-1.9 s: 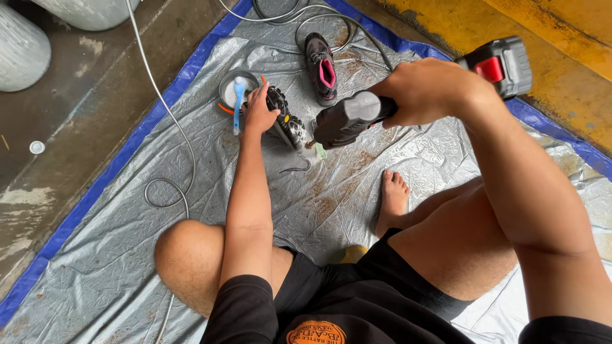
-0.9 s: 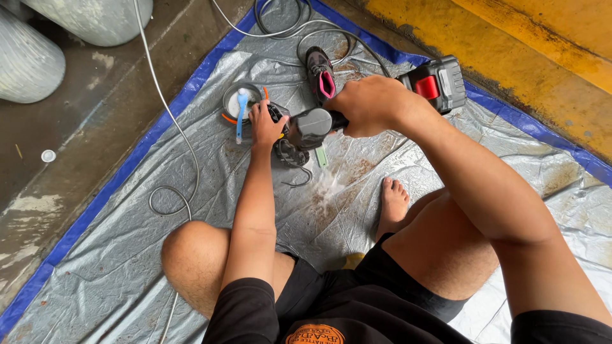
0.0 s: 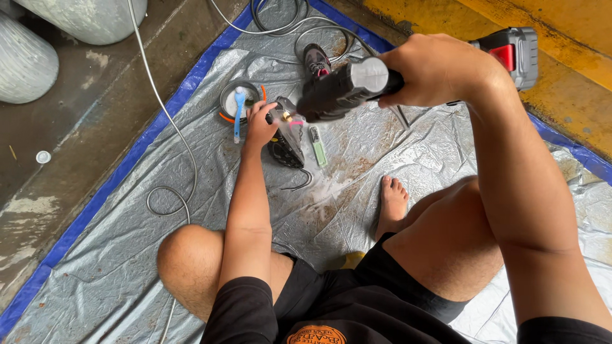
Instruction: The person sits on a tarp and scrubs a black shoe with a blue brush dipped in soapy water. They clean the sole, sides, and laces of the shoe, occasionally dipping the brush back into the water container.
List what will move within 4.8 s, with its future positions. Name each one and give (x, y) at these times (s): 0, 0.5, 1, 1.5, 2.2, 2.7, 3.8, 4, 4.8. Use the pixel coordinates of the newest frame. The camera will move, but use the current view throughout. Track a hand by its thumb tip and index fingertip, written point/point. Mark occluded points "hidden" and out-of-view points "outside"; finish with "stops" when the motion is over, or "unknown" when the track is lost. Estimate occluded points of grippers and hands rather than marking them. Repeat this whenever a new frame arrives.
black shoe with pink lining: (286, 134) (284, 136) (287, 140) (296, 134) (297, 127) (293, 127) (306, 130) (309, 127) (293, 115)
black cordless pressure washer gun: (375, 78) (363, 78) (388, 55) (370, 105) (400, 95) (399, 89) (413, 90) stops
left hand: (275, 120)/(277, 104) (274, 124)/(272, 106) (286, 118)/(278, 109) (300, 122)/(285, 96) (303, 114)/(290, 91) (299, 115)/(287, 92) (308, 110)/(293, 85) (297, 104)/(270, 78) (287, 110)/(263, 75)
right hand: (381, 106)/(387, 82) (374, 101)/(375, 79) (384, 79)/(393, 73) (358, 111)/(364, 118) (397, 99)/(398, 106) (398, 93)/(397, 102) (309, 137)/(316, 114) (314, 128)/(320, 112) (303, 123)/(308, 100)

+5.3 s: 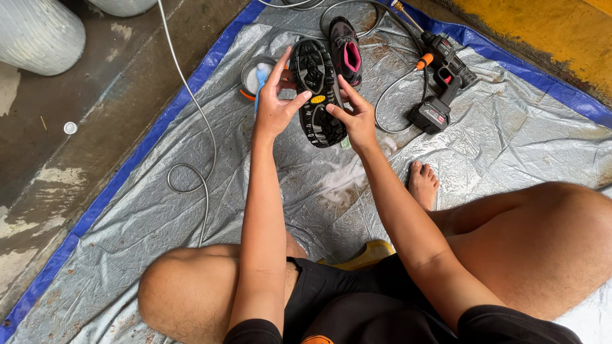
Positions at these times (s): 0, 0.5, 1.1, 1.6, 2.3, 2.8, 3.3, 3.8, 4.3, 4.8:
black shoe with pink lining: (318, 96) (320, 104) (323, 105) (316, 122) (311, 139) (313, 146) (316, 138) (316, 139) (313, 140) (306, 133)
blue long-handled brush: (259, 88) (259, 88) (259, 88) (259, 88) (259, 88) (260, 85) (287, 78) (289, 70) (330, 93) (334, 107)
left hand: (310, 92)/(288, 50) (308, 104)/(295, 61) (318, 108)/(300, 58) (310, 100)/(292, 80) (300, 122)/(287, 112) (302, 125)/(292, 113) (303, 121)/(292, 110) (310, 125)/(290, 110) (310, 130)/(290, 106) (307, 126)/(291, 97)
right hand: (327, 107)/(340, 77) (333, 108)/(334, 92) (337, 108)/(337, 94) (326, 125)/(328, 108) (274, 101)/(272, 94) (256, 117)/(255, 113) (298, 84)/(297, 82) (305, 80)/(305, 83) (346, 105)/(341, 101) (334, 105)/(348, 108)

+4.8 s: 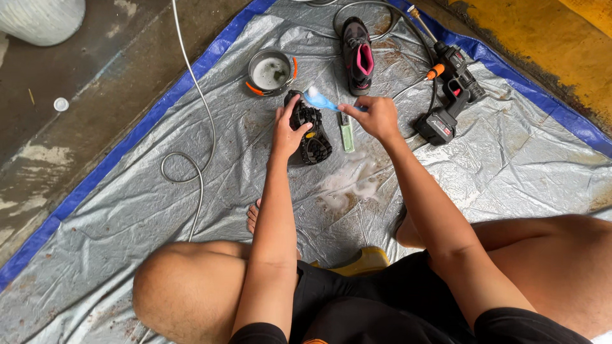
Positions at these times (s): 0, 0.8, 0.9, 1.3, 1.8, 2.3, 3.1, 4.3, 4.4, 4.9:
blue long-handled brush: (342, 108) (343, 89) (337, 95) (346, 80) (344, 93) (347, 94) (339, 110) (343, 117) (345, 122) (342, 134)
left hand: (310, 124)/(297, 93) (326, 128)/(312, 98) (324, 129)/(311, 98) (321, 129)/(310, 98) (318, 128)/(307, 97) (319, 131)/(314, 99) (315, 131)/(308, 101) (316, 133)/(306, 107) (314, 133)/(307, 103) (310, 128)/(302, 100)
right hand: (341, 106)/(353, 111) (318, 117)/(351, 82) (314, 124)/(343, 89) (325, 106)/(346, 83) (320, 113)/(337, 98) (319, 110)/(339, 97) (309, 122)/(332, 115) (319, 110)/(337, 121) (322, 113)/(339, 129) (324, 123)/(336, 141)

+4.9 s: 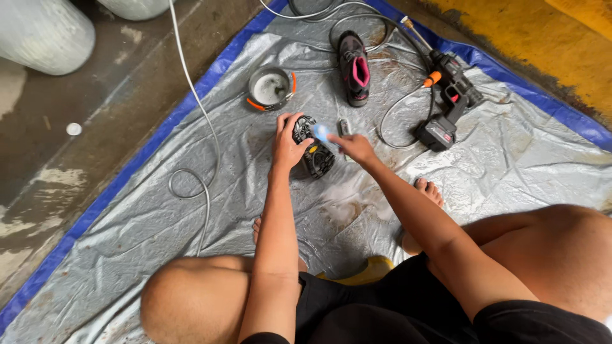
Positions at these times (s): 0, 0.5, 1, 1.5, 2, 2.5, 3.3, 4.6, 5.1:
blue long-handled brush: (344, 145) (337, 151) (338, 137) (339, 140) (335, 137) (338, 137) (337, 138) (342, 143) (344, 128)
right hand: (326, 136)/(338, 153) (324, 136)/(335, 157) (322, 124)/(333, 146) (324, 126)/(336, 151) (320, 125)/(329, 142) (322, 125)/(331, 144) (320, 125)/(331, 147) (328, 131)/(337, 150) (326, 118)/(338, 138)

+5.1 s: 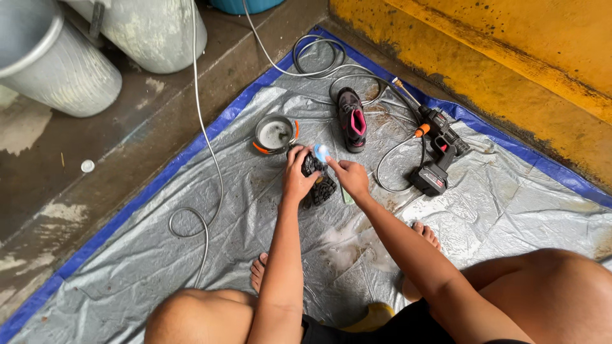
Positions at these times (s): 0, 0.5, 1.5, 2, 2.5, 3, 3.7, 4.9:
blue long-handled brush: (341, 168) (346, 164) (340, 161) (346, 155) (345, 156) (342, 160) (349, 167) (345, 161)
right hand: (325, 159)/(335, 177) (322, 159)/(341, 165) (316, 173)/(333, 163) (321, 166)/(341, 160) (320, 167)/(340, 161) (318, 167)/(337, 164) (327, 164)/(342, 172) (319, 156)/(337, 170)

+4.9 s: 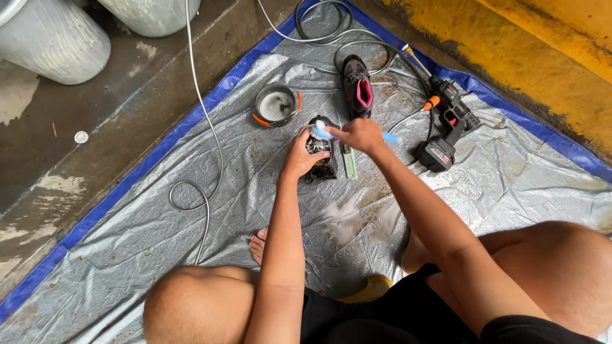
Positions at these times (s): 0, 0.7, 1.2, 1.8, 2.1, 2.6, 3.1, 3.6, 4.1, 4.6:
black shoe with pink lining: (321, 151) (319, 153) (323, 156) (319, 166) (327, 167) (329, 167) (332, 164) (335, 164) (333, 164) (328, 161)
blue long-handled brush: (353, 135) (361, 121) (355, 120) (357, 154) (356, 140) (358, 127) (357, 132) (350, 122) (345, 124) (346, 135)
left hand: (329, 152)/(320, 128) (325, 153)/(316, 130) (338, 154)/(322, 133) (328, 154)/(301, 141) (335, 156)/(316, 129) (334, 150)/(311, 139) (334, 146)/(309, 134) (337, 142)/(309, 135) (334, 142)/(310, 132) (330, 141)/(304, 132)
right hand: (325, 128)/(344, 144) (325, 127)/(355, 123) (322, 132)/(351, 128) (342, 141)/(345, 152) (333, 130)/(344, 143) (328, 130)/(350, 130) (325, 137)/(347, 138) (318, 131)/(343, 129) (315, 126)/(336, 131) (325, 131)/(339, 139)

